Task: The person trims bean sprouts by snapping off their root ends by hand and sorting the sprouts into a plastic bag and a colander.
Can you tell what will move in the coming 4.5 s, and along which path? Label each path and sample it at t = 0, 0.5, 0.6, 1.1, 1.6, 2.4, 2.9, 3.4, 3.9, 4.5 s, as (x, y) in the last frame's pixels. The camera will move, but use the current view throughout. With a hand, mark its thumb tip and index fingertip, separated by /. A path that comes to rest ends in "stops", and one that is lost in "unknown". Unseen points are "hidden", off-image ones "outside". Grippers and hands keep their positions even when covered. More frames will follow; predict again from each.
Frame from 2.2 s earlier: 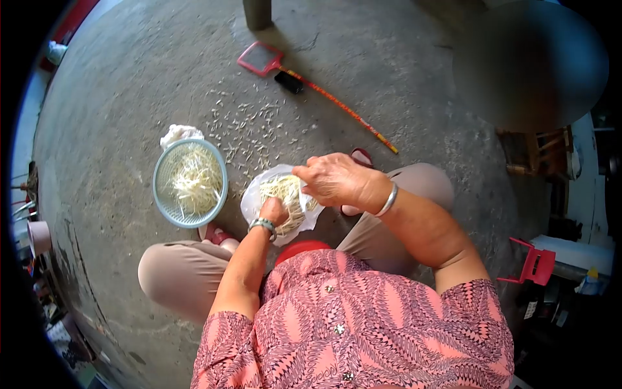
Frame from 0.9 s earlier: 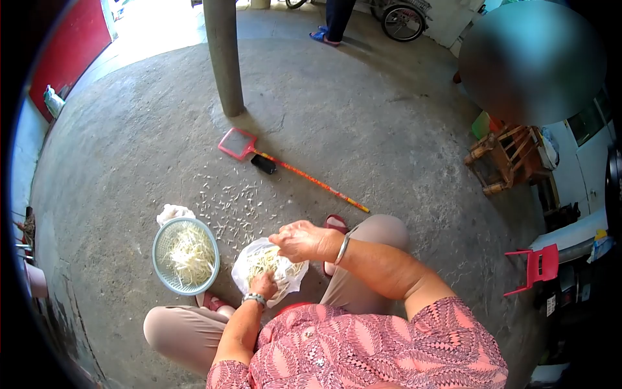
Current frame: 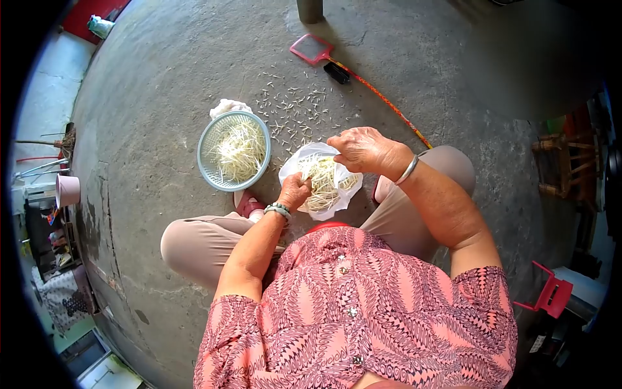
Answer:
bunch of bean sprouts: (307, 178) (292, 167) (291, 162) (287, 162) (300, 155) (303, 163) (307, 181) (303, 162) (284, 148) (286, 145)
left hand: (311, 180)/(312, 181) (298, 163)/(304, 160) (295, 158)/(303, 154) (297, 155)/(305, 148) (315, 161)/(320, 163) (314, 169)/(311, 171) (320, 178)/(316, 183) (309, 162)/(312, 173) (287, 139)/(296, 141) (281, 136)/(295, 132)
right hand: (339, 159)/(338, 147) (337, 154)/(340, 144) (328, 147)/(324, 131) (315, 137)/(317, 139) (337, 147)/(338, 146) (355, 160)/(353, 156) (355, 162)/(352, 159) (357, 160)/(355, 158) (344, 150)/(344, 149) (329, 144)/(312, 132)

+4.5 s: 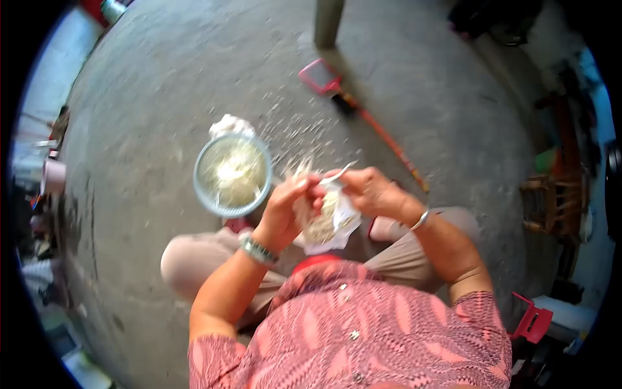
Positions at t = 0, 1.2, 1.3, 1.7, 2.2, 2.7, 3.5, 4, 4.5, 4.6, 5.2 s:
bunch of bean sprouts: (304, 190) (327, 202) (326, 201) (322, 194) (313, 186) (319, 190) (318, 187) (309, 190) stops
left hand: (303, 182)/(316, 179) (334, 196)/(343, 200) (331, 196)/(341, 201) (328, 192)/(331, 196) (320, 189)/(318, 198) (326, 191)/(324, 196) (326, 190)/(319, 199) (322, 191)/(325, 195) (328, 200)/(331, 207) (325, 196)/(329, 202) (325, 194)/(329, 203)
right hand: (346, 193)/(330, 178) (336, 203)/(336, 210) (334, 199)/(333, 205) (336, 194)/(330, 192) (350, 178)/(344, 168) (345, 183)/(347, 180) (344, 182)/(346, 178) (356, 154)/(349, 163) (342, 167)/(341, 175) (342, 168)/(342, 175) (353, 168)/(356, 169)

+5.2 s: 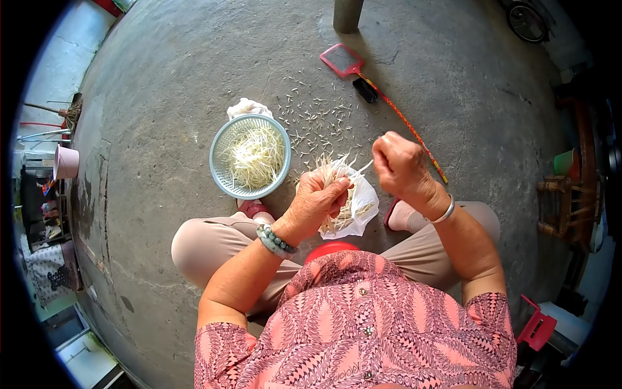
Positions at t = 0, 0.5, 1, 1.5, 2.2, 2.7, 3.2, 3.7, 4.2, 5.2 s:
bunch of bean sprouts: (331, 179) (335, 185) (330, 178) (335, 182) (334, 180) (329, 179) (331, 181) (334, 182) (340, 187) (342, 193)
left hand: (347, 179)/(351, 188) (352, 185)/(352, 195) (347, 179)/(346, 192) (350, 186)/(348, 200) (346, 183)/(348, 191) (344, 182)/(343, 190) (346, 185)/(345, 195) (349, 184)/(348, 196) (355, 192)/(352, 205) (353, 200)/(356, 209)
right hand: (378, 153)/(380, 154) (356, 177)/(358, 171) (361, 172)/(364, 172) (368, 164)/(364, 169) (367, 165)/(366, 166) (365, 176)/(364, 175) (367, 147)/(360, 130) (365, 157)/(367, 155) (357, 183)/(353, 175) (356, 190)/(348, 182)

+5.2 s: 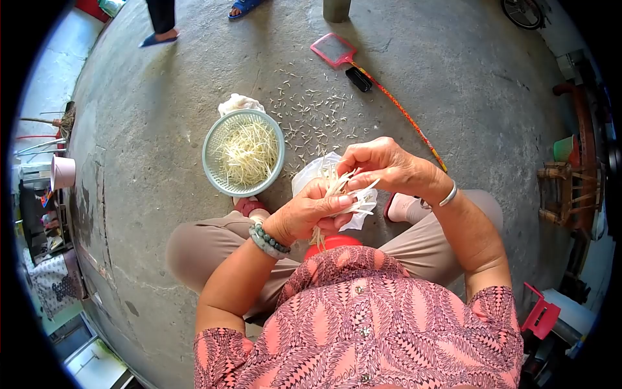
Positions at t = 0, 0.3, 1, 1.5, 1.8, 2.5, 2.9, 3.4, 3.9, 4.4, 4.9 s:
bunch of bean sprouts: (335, 189) (336, 189) (340, 194) (345, 194) (347, 195) (353, 195) (353, 193) (352, 191) (347, 190) (354, 198) (352, 198)
left hand: (348, 196)/(351, 205) (350, 196)/(361, 194) (355, 193)/(359, 210) (360, 200)/(358, 214) (364, 198)/(359, 212) (368, 201)/(363, 214) (364, 205)/(353, 220) (358, 204)/(351, 214) (362, 195)/(352, 210) (368, 209)/(356, 224) (366, 204)/(356, 216)
right hand: (350, 184)/(342, 177) (346, 186)/(346, 175) (362, 138)/(369, 134) (356, 177)/(356, 173) (366, 153)/(361, 142) (362, 174)/(362, 174) (358, 174)/(357, 174) (362, 153)/(359, 158) (358, 158)/(353, 166) (360, 174)/(357, 180) (364, 166)/(365, 160)

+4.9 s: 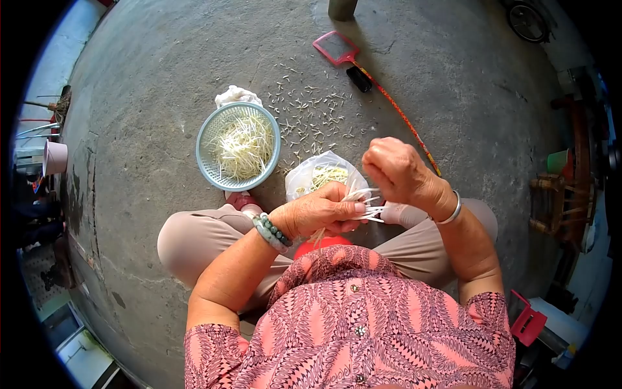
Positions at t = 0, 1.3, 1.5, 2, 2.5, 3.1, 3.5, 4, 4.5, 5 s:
bunch of bean sprouts: (352, 199) (351, 188) (350, 184) (346, 184) (341, 171) (332, 165) (334, 163) (341, 165) (342, 168) (333, 165)
left hand: (366, 206)/(355, 218) (355, 199)/(365, 195) (354, 195)/(363, 190) (354, 187)/(362, 189) (353, 168)/(363, 166) (318, 150)/(347, 148) (319, 149)/(346, 142) (322, 149)/(348, 142) (331, 158)/(354, 152) (339, 158)/(350, 154)
right hand: (365, 167)/(367, 161) (383, 155)/(382, 139) (373, 175)/(370, 165) (363, 191)/(366, 179) (383, 153)/(390, 152) (380, 137)/(382, 131) (336, 180)/(348, 171) (350, 172)/(353, 177) (348, 174)/(348, 182) (345, 179)/(347, 172)

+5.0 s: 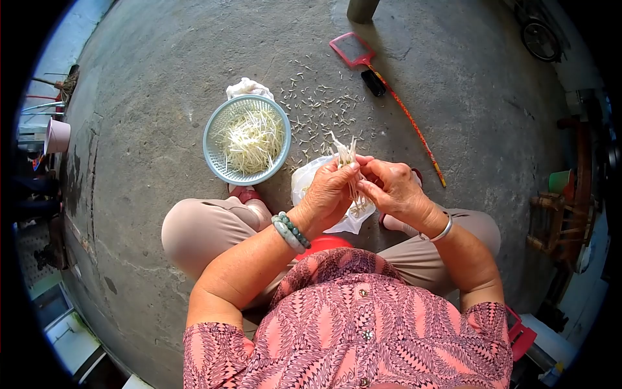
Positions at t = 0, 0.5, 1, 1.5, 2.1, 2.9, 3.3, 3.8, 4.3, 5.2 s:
bunch of bean sprouts: (350, 167) (352, 172) (355, 178) (357, 179) (338, 167) (342, 170) (343, 170) (348, 170) (344, 167) (358, 175)
left hand: (357, 161)/(367, 158) (346, 155)/(363, 155) (356, 165)/(369, 166) (361, 167)/(372, 168) (343, 153)/(345, 152) (348, 158)/(353, 156) (349, 157)/(355, 154) (343, 155)/(361, 152) (330, 149)/(357, 143) (345, 162)/(373, 157)
right hand: (362, 182)/(363, 175) (372, 172)/(373, 172) (374, 159)/(373, 165) (376, 161)/(374, 168) (366, 176)/(370, 176) (373, 173)/(372, 178) (393, 138)/(397, 141) (384, 151)/(384, 140) (383, 160)/(382, 154) (361, 176)/(366, 141)

